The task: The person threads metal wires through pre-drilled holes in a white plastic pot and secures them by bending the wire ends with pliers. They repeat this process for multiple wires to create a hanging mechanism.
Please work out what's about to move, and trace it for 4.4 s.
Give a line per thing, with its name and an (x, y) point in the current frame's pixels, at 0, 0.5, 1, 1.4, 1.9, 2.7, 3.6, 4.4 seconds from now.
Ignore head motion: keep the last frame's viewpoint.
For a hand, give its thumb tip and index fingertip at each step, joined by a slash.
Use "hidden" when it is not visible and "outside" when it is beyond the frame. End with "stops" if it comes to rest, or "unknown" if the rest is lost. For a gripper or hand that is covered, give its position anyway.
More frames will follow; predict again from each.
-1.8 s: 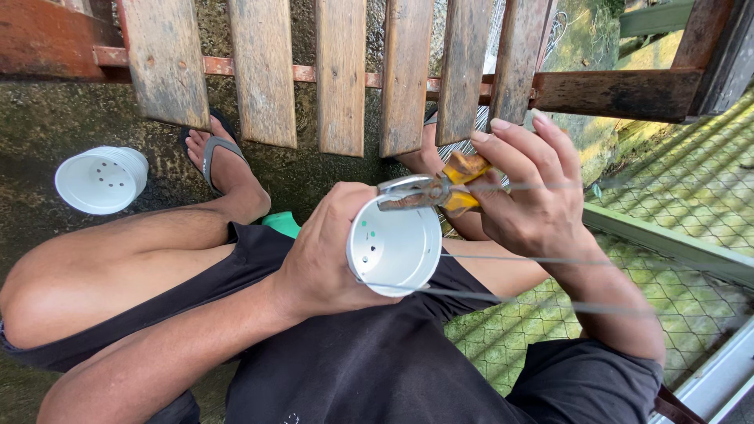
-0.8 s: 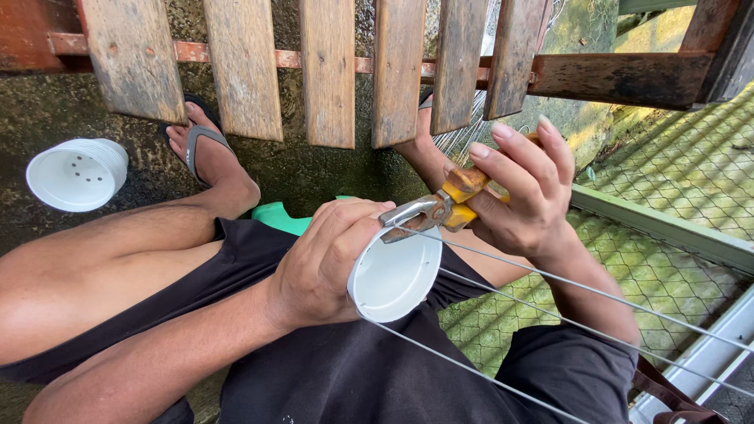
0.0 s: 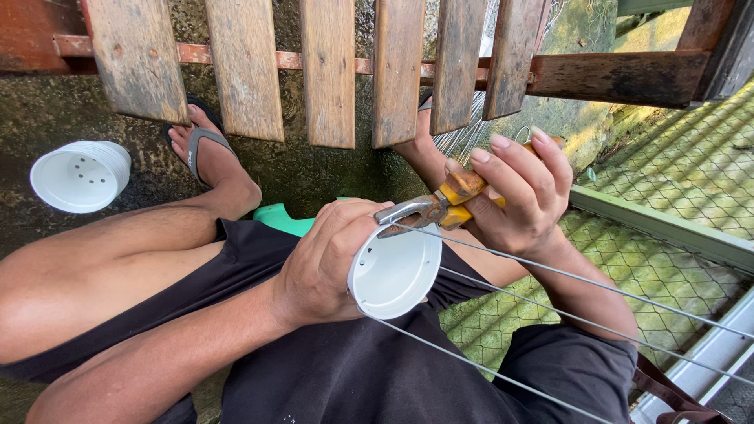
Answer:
right hand: (455, 179)/(454, 170) (455, 181)/(458, 179) (462, 185)/(460, 173) (470, 188)/(460, 173) (466, 182)/(458, 168) (462, 181)/(456, 165) (453, 196)/(465, 181) (467, 181)/(480, 180)

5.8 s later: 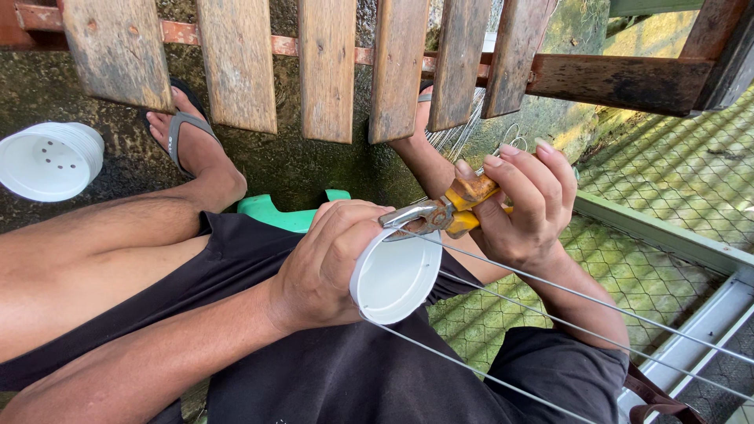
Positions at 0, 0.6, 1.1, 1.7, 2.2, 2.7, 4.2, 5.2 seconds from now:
white plastic pot with wire hanger: (395, 273) (395, 272) (394, 274) (395, 277) (395, 281) (396, 275) (397, 279) (394, 246)
yellow-handled pliers: (443, 211) (443, 209) (443, 211) (445, 212) (448, 218) (457, 218) (454, 220) (460, 192)
left hand: (410, 279)/(386, 223) (410, 284)/(386, 225) (411, 281)/(386, 229) (409, 297)/(384, 233) (410, 299)/(386, 234) (407, 298)/(387, 221) (414, 301)/(390, 230) (408, 282)/(382, 194)
right hand: (464, 178)/(473, 175) (460, 176)/(480, 184) (461, 176)/(481, 185) (465, 193)/(482, 186) (475, 201)/(490, 198) (477, 208)/(484, 195) (464, 195)/(477, 180) (475, 191)/(473, 176)

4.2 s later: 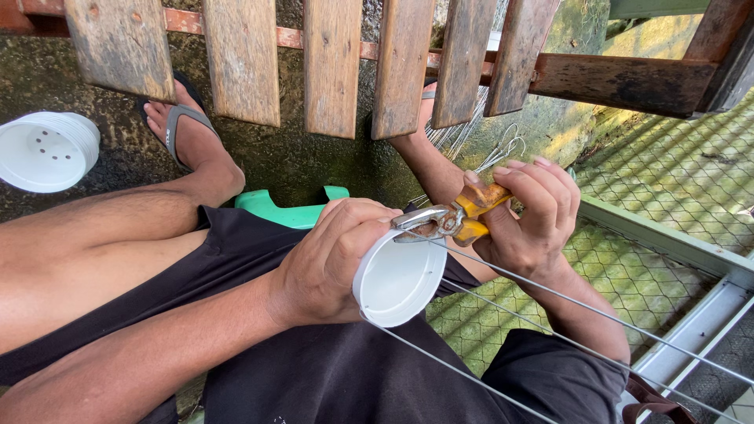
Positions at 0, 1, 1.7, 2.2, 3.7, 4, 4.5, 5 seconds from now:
white plastic pot with wire hanger: (398, 276) (396, 243) (337, 214) (284, 301) (377, 279) (378, 286) stops
yellow-handled pliers: (455, 218) (461, 190) (441, 163) (402, 213) (423, 228) (422, 238) (433, 244) (441, 231)
left hand: (414, 298)/(393, 226) (408, 280)/(385, 191) (329, 262)/(345, 162) (238, 299)/(362, 259) (379, 285)/(383, 227) (380, 273)/(381, 237) (378, 279)/(378, 244) (383, 284)/(377, 234)
right hand: (465, 193)/(479, 178) (476, 190)/(475, 174) (440, 185)/(439, 168) (422, 234)/(427, 213) (446, 217)/(446, 200) (445, 237)/(445, 218) (456, 230)/(460, 215) (450, 222)/(461, 198)

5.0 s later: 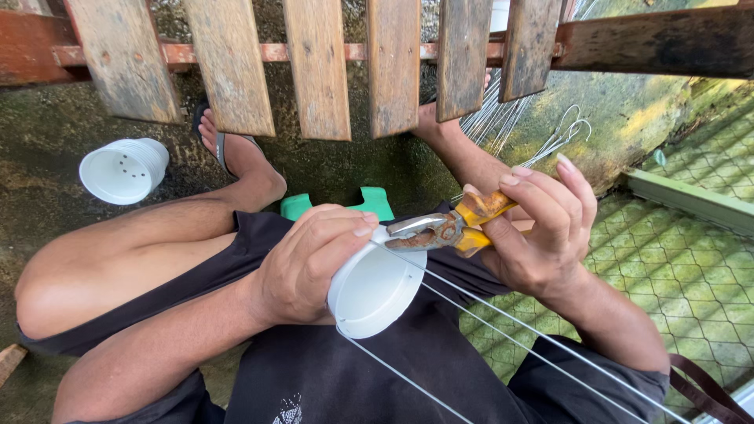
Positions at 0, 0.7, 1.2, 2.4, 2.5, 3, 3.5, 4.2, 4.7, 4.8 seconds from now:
white plastic pot with wire hanger: (376, 286) (378, 287) (379, 289) (387, 299) (387, 297) (392, 287) (387, 286) stops
left hand: (388, 283)/(363, 233) (386, 284)/(373, 247) (391, 288)/(373, 248) (403, 308)/(372, 250) (405, 308)/(371, 248) (409, 305)/(375, 233) (406, 294)/(377, 239) stops

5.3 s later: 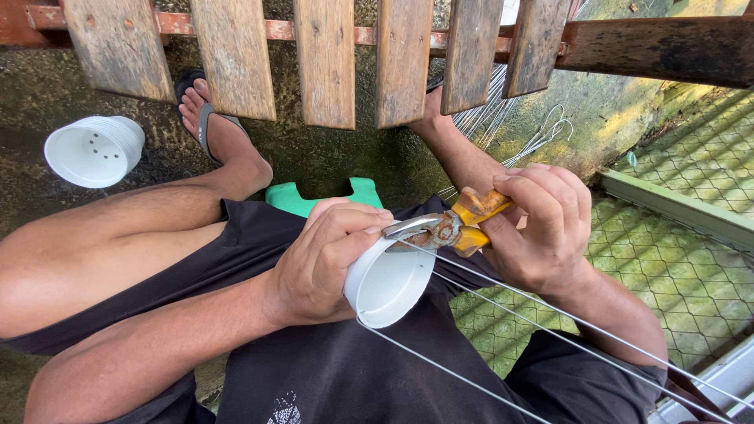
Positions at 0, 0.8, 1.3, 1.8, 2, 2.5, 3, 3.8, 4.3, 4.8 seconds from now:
white plastic pot with wire hanger: (388, 278) (390, 281) (390, 281) (391, 248) (385, 209) (358, 221) (361, 232) (320, 144) (293, 147) (335, 150)
yellow-handled pliers: (451, 226) (451, 227) (452, 225) (456, 187) (481, 150) (461, 103) (452, 109) (443, 137) (411, 159) (434, 138)
left hand: (402, 287)/(377, 237) (404, 288)/(380, 239) (402, 289)/(380, 239) (405, 290)/(377, 202) (396, 266)/(370, 170) (348, 284)/(372, 177) (350, 298)/(378, 198) (280, 185)/(263, 58) (321, 232)/(273, 64) (366, 213)/(306, 91)
right hand: (466, 206)/(477, 198) (469, 209)/(491, 202) (476, 211)/(497, 203) (483, 190)/(468, 171) (454, 177)/(447, 158) (408, 166)/(404, 153) (400, 178)/(399, 175) (395, 179)/(377, 110) (349, 190)/(361, 133) (387, 163)/(381, 133)

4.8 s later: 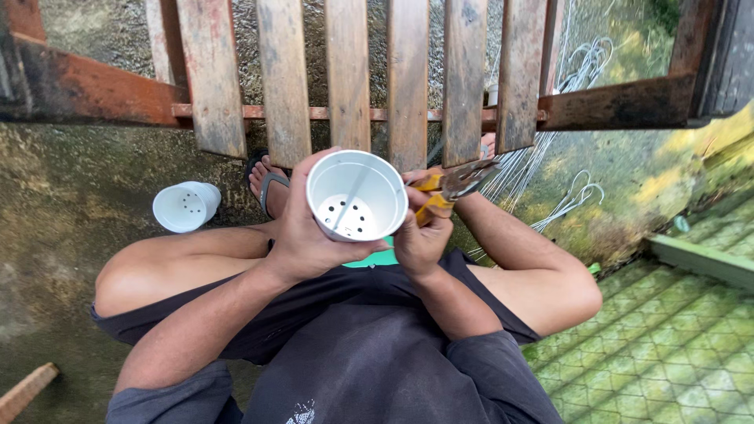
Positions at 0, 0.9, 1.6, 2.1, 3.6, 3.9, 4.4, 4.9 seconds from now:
white plastic pot with wire hanger: (357, 197) (381, 264) (386, 285) (386, 285) (389, 286) (389, 285) (389, 288) (391, 292)
yellow-handled pliers: (443, 192) (446, 214) (448, 231) (448, 232) (450, 235) (449, 235) (449, 239) (453, 241)
left hand: (382, 249)/(337, 154) (400, 296)/(369, 212) (406, 316)/(379, 230) (406, 316)/(380, 231) (405, 321)/(387, 238) (408, 322)/(389, 238) (407, 320)/(386, 242) (407, 329)/(389, 240)
right hand: (403, 212)/(400, 189) (462, 205)/(467, 194) (460, 205)/(455, 197) (459, 205)/(455, 190) (461, 215)/(460, 197) (456, 215)/(461, 200) (457, 218)/(462, 204) (462, 214)/(462, 196)

